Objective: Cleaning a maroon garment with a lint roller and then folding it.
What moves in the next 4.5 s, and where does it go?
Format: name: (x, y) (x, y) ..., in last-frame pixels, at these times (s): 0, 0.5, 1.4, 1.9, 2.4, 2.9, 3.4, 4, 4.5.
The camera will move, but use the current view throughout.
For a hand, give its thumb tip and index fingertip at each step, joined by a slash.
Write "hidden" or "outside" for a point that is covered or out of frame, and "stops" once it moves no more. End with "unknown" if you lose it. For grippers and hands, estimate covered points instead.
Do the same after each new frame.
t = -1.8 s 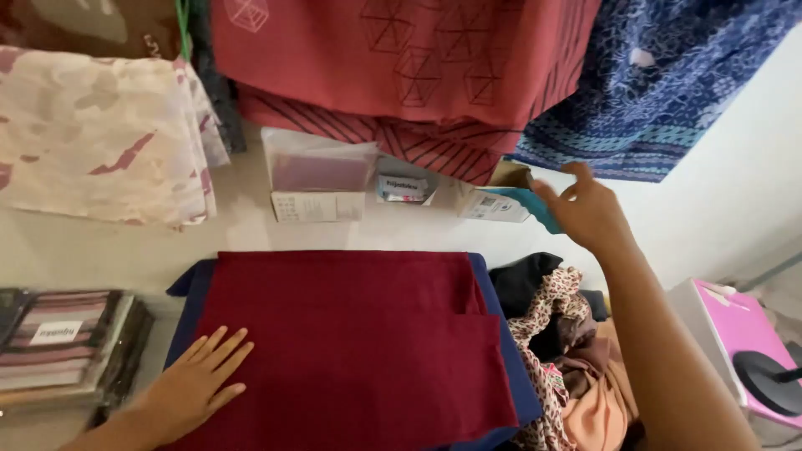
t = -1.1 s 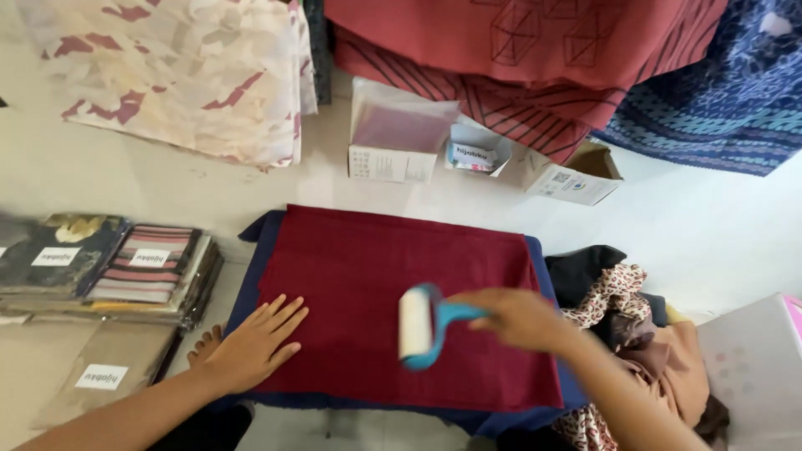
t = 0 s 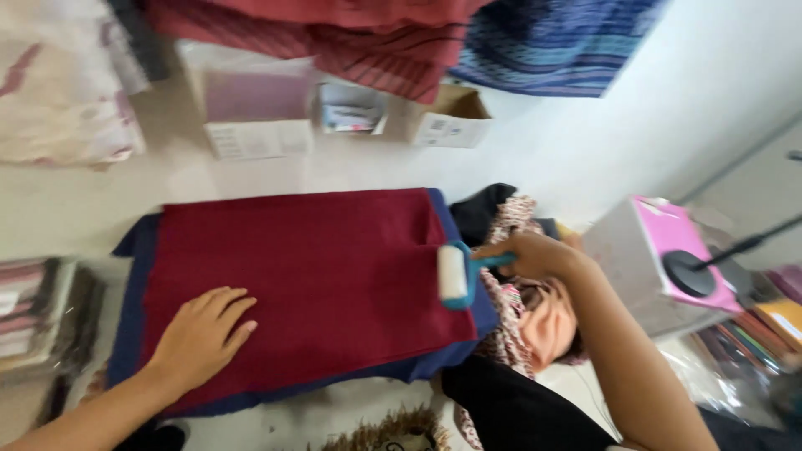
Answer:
teal lint roller: (465, 272) (507, 172) (486, 108) (479, 125) stops
maroon garment: (307, 294) (307, 294) (307, 294) (307, 294) (320, 292) (314, 272) (324, 261) stops
left hand: (250, 328)/(250, 299) (309, 328)/(302, 298) (234, 333)/(225, 302) (194, 366)/(191, 329) (147, 424)/(165, 401) (148, 358)/(147, 347) (151, 360)/(146, 344) (151, 405)/(155, 392) (144, 346)/(145, 354)
right hand: (512, 273)/(472, 254) (538, 211)/(539, 169) (495, 134)/(509, 108) (528, 102)/(520, 112) (502, 341)/(465, 327) (471, 293)/(461, 286) (464, 273)/(461, 276) (466, 278)/(462, 275) (470, 276)/(464, 274)

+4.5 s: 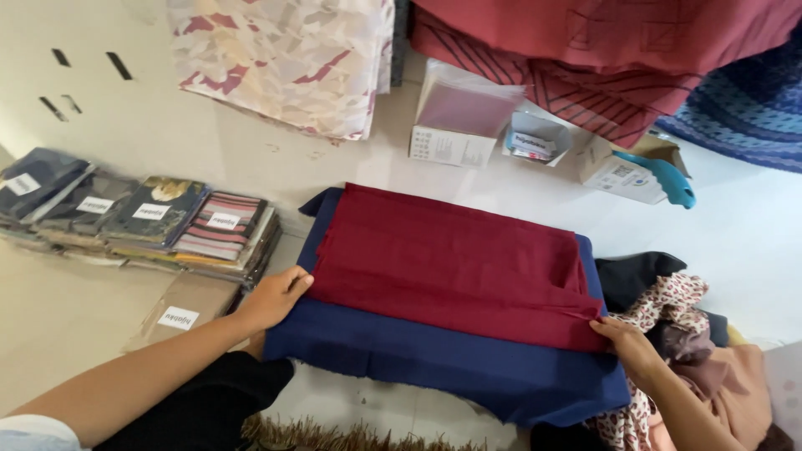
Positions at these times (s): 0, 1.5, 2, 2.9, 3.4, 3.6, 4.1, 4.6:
maroon garment: (451, 266) (438, 284) (435, 311) (433, 306) (426, 307) (428, 310) (440, 312) (444, 306)
left hand: (308, 282)/(305, 289) (347, 229)/(345, 221) (283, 308)/(295, 291) (348, 213)/(338, 215) (343, 217)/(336, 219) (345, 221)/(339, 226) (345, 218)/(342, 215) (344, 206)/(340, 219)
right hand: (598, 323)/(588, 320) (568, 276)/(571, 268) (649, 393)/(632, 398) (574, 249)/(572, 252) (570, 249)/(570, 255) (572, 249)/(574, 255) stops

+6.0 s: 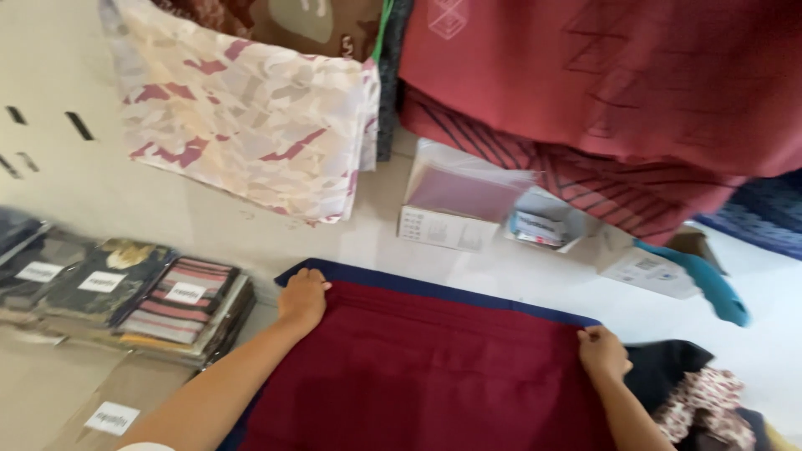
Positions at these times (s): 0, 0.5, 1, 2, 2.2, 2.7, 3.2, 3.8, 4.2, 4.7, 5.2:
maroon garment: (432, 382) (443, 384) outside (473, 439) (465, 405) (454, 371) (438, 364) (445, 400) (440, 405) (433, 408) (430, 414)
left hand: (323, 282)/(320, 288) (298, 247)/(296, 223) (157, 95)/(139, 70) (317, 233)/(310, 225) (331, 249)/(330, 243) (347, 266)/(346, 262) (429, 335)/(427, 303) (376, 374)/(379, 330) (282, 381)/(261, 407) outside/(264, 434) (246, 446)/(242, 439)
right hand: (583, 332)/(583, 336) (668, 328)/(666, 323) outside (750, 349)/(746, 346) (676, 347)/(673, 340) (623, 334)/(625, 337) (461, 348)/(460, 315) (635, 425)/(638, 432) outside outside outside

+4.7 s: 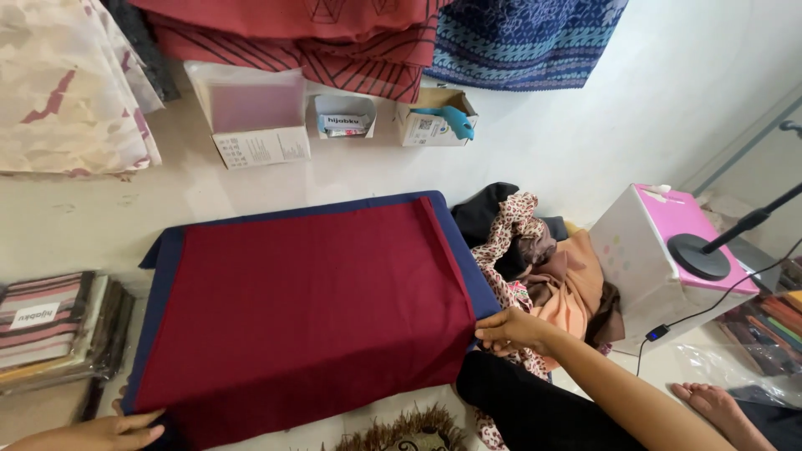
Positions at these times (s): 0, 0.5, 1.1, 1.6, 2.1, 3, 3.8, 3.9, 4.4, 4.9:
teal lint roller: (451, 119) (451, 119) (451, 119) (451, 119) (451, 119) (451, 119) (434, 117) (428, 113) (419, 215) (230, 294)
maroon garment: (307, 316) (308, 322) (318, 320) (310, 304) (307, 305) (318, 320) (288, 271) stops
left hand: (161, 429)/(164, 416) (144, 431)/(143, 432) (144, 420)/(152, 423) (133, 417)/(131, 421) (134, 414)/(137, 421) (143, 428)/outside (177, 370)/(191, 344) (177, 376)/(185, 344) (163, 375)/(162, 340) (144, 357)/(127, 324)
right hand: (477, 335)/(473, 339) (467, 337)/(482, 346) (474, 331)/(491, 348) (462, 320)/(467, 331) (463, 322)/(477, 325) (492, 307)/(491, 325) (429, 117)/(446, 104) (438, 118)/(443, 105) (450, 200)/(440, 185) (248, 294)/(232, 278)

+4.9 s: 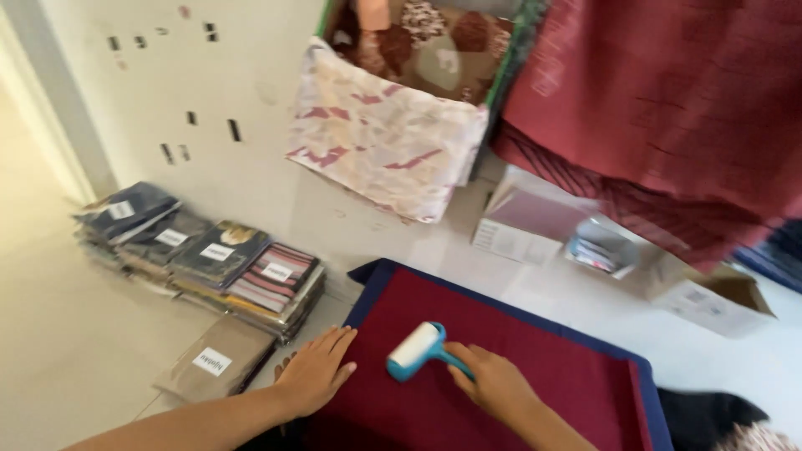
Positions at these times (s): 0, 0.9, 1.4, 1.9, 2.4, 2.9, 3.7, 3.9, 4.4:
teal lint roller: (424, 351) (430, 320) (451, 358) (459, 315) (487, 385) (498, 366) outside (528, 369) (536, 401)
left hand: (350, 367)/(352, 331) (368, 381)/(371, 348) (367, 374)/(371, 347) (368, 375)/(372, 346) (381, 369)/(391, 340) (403, 373)/(402, 336) (396, 373)/(394, 335) (397, 376)/(395, 337) (391, 374)/(388, 339)
right hand: (453, 371)/(446, 348) (450, 331)/(451, 319) (478, 361)/(466, 340) (481, 333)/(486, 319) (518, 389)/(507, 374) (527, 379)/(523, 363) outside (562, 383)/(559, 364) (580, 413)/(571, 393)

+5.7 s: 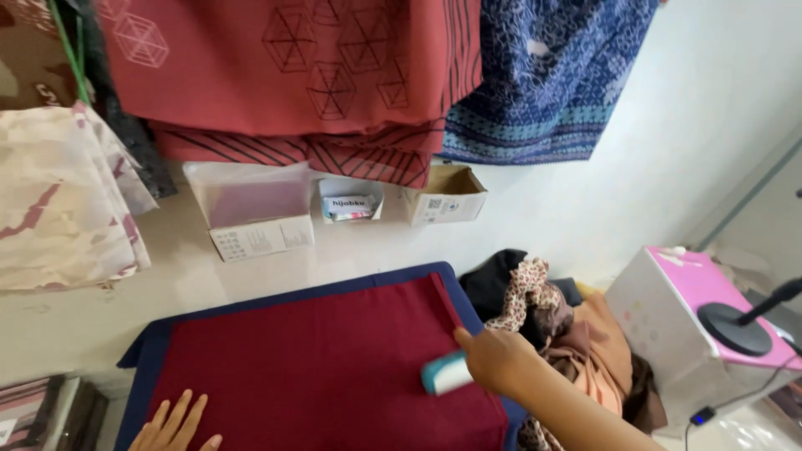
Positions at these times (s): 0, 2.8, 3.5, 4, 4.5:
teal lint roller: (451, 372) (464, 172) (473, 205) stops
maroon garment: (320, 376) (320, 376) (326, 351) (319, 381) (311, 373)
left hand: (220, 435)/(202, 397) (208, 385)/(196, 362) (192, 342)/(191, 333) (192, 349)/(185, 342) (178, 335)/(173, 327)
right hand: (473, 356)/(472, 341) (478, 184)/(481, 168) (514, 206)/(500, 216) (431, 308)/(438, 290) (433, 295)/(434, 285)

